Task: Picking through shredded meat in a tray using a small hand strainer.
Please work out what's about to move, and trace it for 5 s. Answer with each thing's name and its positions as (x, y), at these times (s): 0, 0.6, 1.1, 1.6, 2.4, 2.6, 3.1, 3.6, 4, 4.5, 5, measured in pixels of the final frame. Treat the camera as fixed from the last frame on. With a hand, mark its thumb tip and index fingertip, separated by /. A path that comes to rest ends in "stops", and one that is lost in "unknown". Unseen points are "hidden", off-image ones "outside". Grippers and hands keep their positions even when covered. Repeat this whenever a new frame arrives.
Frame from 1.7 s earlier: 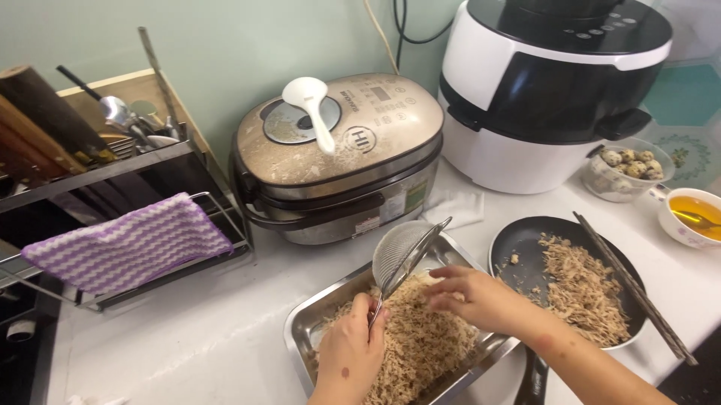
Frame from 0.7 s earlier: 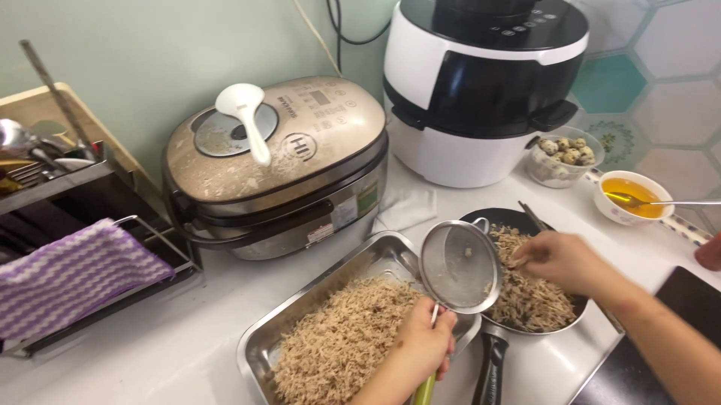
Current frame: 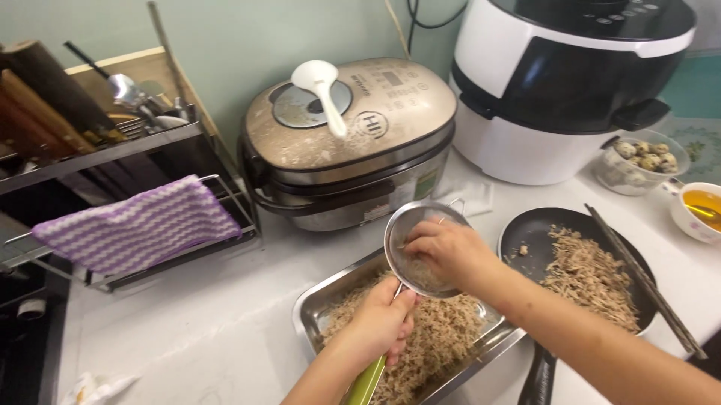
small mesh strainer with green handle: (429, 250) (415, 260) (419, 252) (422, 259) (431, 271) (418, 263) (419, 263) (428, 264) (426, 262) (424, 261) (420, 256)
handful of shredded meat: (424, 266) (412, 271) (405, 269) (406, 274) (420, 273) (416, 264) (418, 268) (414, 270) (408, 285) (407, 289) (405, 268)
left hand: (410, 292)/(416, 302) (402, 306)/(410, 304) (411, 300)/(420, 304) (415, 308)/(421, 309) (424, 320)/(429, 318) (407, 311)/(414, 300) (408, 311)/(415, 302) (421, 312)/(428, 312) (419, 313)/(423, 314) (416, 314)/(422, 316) (411, 304)/(418, 307)
right hand: (422, 257)/(409, 248) (427, 269)/(415, 262) (412, 282)/(402, 272) (417, 282)/(410, 281) (421, 275)/(409, 269) (433, 280)/(422, 276) (430, 272)/(416, 273) (415, 264)/(409, 261) (408, 284)/(404, 284) (414, 277)/(407, 281) (411, 284)/(404, 277)

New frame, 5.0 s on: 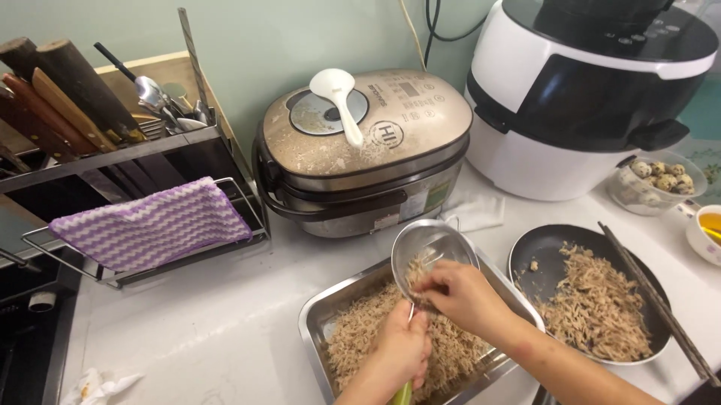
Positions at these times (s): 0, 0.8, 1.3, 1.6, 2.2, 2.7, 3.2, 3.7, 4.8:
right hand: (425, 295)/(418, 287) (441, 276)/(428, 271) (438, 270)/(425, 264) (429, 296)/(418, 295) (426, 279)/(418, 279) (427, 299)/(420, 291) (440, 291)/(435, 295) (428, 300)/(420, 295) (425, 307)/(422, 303)

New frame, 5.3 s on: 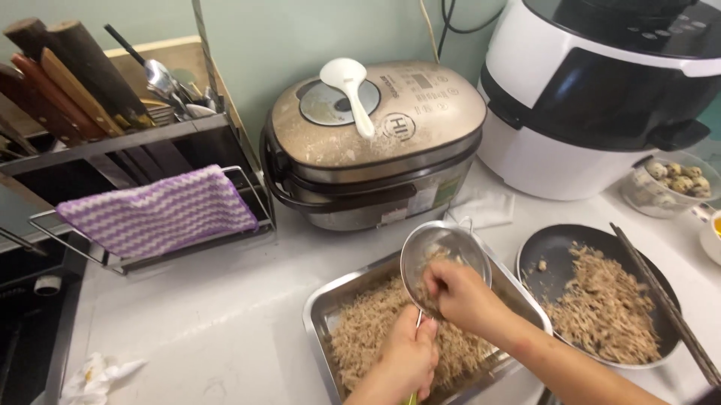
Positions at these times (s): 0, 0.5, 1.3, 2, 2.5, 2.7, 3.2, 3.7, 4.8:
left hand: (433, 324)/(438, 324) (423, 312)/(431, 318) (448, 329)/(451, 325) (427, 323)/(432, 317) (436, 328)/(442, 326) (433, 325)/(439, 323) stops
right hand: (439, 288)/(436, 289) (438, 284)/(422, 261) (438, 271)/(431, 270) (443, 291)/(440, 286) (457, 274)/(437, 258) (433, 309)/(427, 297) (435, 298)/(431, 295) (437, 300)/(428, 299) (435, 300)/(422, 287)

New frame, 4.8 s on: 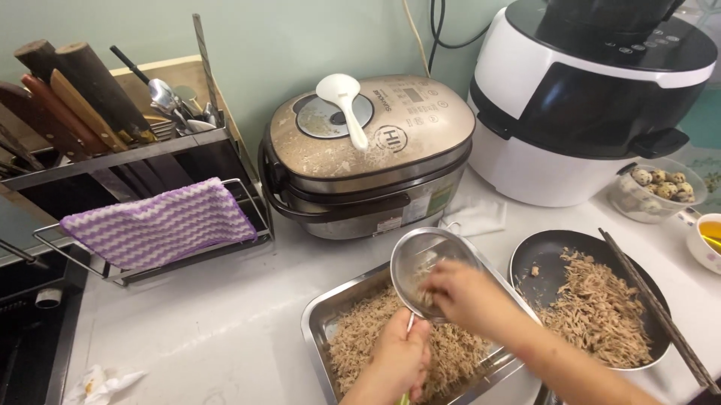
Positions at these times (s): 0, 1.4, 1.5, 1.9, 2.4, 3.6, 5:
small mesh strainer with green handle: (435, 275) (450, 285) (444, 283) (437, 274) (439, 282) (446, 285) (453, 270)
handful of shredded meat: (427, 287) (439, 292) (436, 295) (428, 280) (427, 285) (430, 303) (441, 281)
left hand: (425, 324)/(433, 319) (441, 334)/(443, 337) (430, 333)/(435, 324) (425, 326)/(433, 322) (428, 331)/(435, 320) (431, 332)/(440, 345) (446, 322)/(450, 334)
right hand: (431, 302)/(418, 290) (438, 276)/(431, 277) (445, 281)/(438, 282) (443, 297)/(426, 277) (441, 300)/(436, 299) (429, 311)/(418, 295) (443, 263)/(434, 265)

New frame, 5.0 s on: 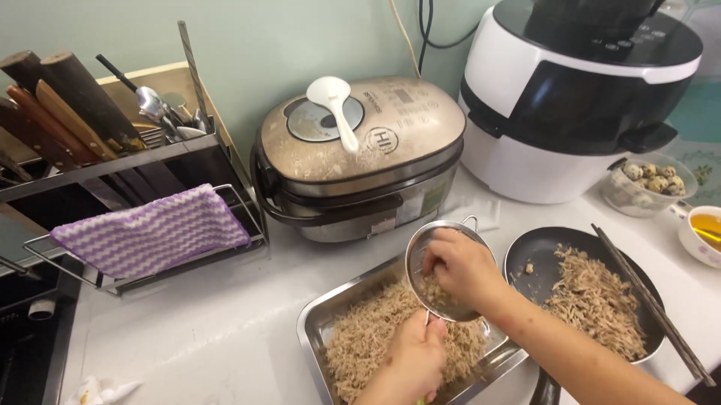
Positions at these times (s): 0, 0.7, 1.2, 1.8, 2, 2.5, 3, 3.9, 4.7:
small mesh strainer with green handle: (449, 271) (441, 271) (451, 276) (434, 280) (438, 274) (437, 270) (447, 276) (441, 274) (452, 280)
handful of shredded meat: (437, 282) (433, 276) (437, 274) (431, 288) (421, 296) (423, 278) (429, 297) (434, 284) (434, 280)
left hand: (443, 324)/(448, 335) (432, 323)/(437, 336) (446, 326)/(448, 338) (425, 328)/(431, 337) (431, 327)/(435, 334) (430, 322)/(432, 332) (442, 328)/(446, 337) (435, 329)/(440, 336) (442, 330)/(444, 331)
right hand: (439, 263)/(430, 266) (452, 255)/(430, 246) (441, 260)/(437, 253) (439, 286)/(431, 286) (424, 301)/(415, 295) (429, 300)/(420, 298) (432, 294)/(422, 294) (452, 276)/(434, 255) (434, 273)/(432, 276)

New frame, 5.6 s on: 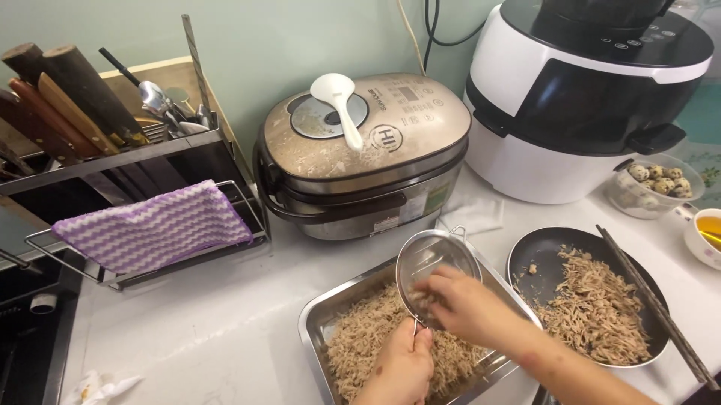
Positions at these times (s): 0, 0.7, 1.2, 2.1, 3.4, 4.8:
handful of shredded meat: (426, 298) (428, 302) (423, 284) (425, 298) (426, 296) (435, 280)
right hand: (427, 308)/(414, 283) (433, 312)/(421, 303) (427, 300)/(422, 297) (436, 301)/(433, 301) (431, 292)/(416, 274) (450, 266)/(443, 259)

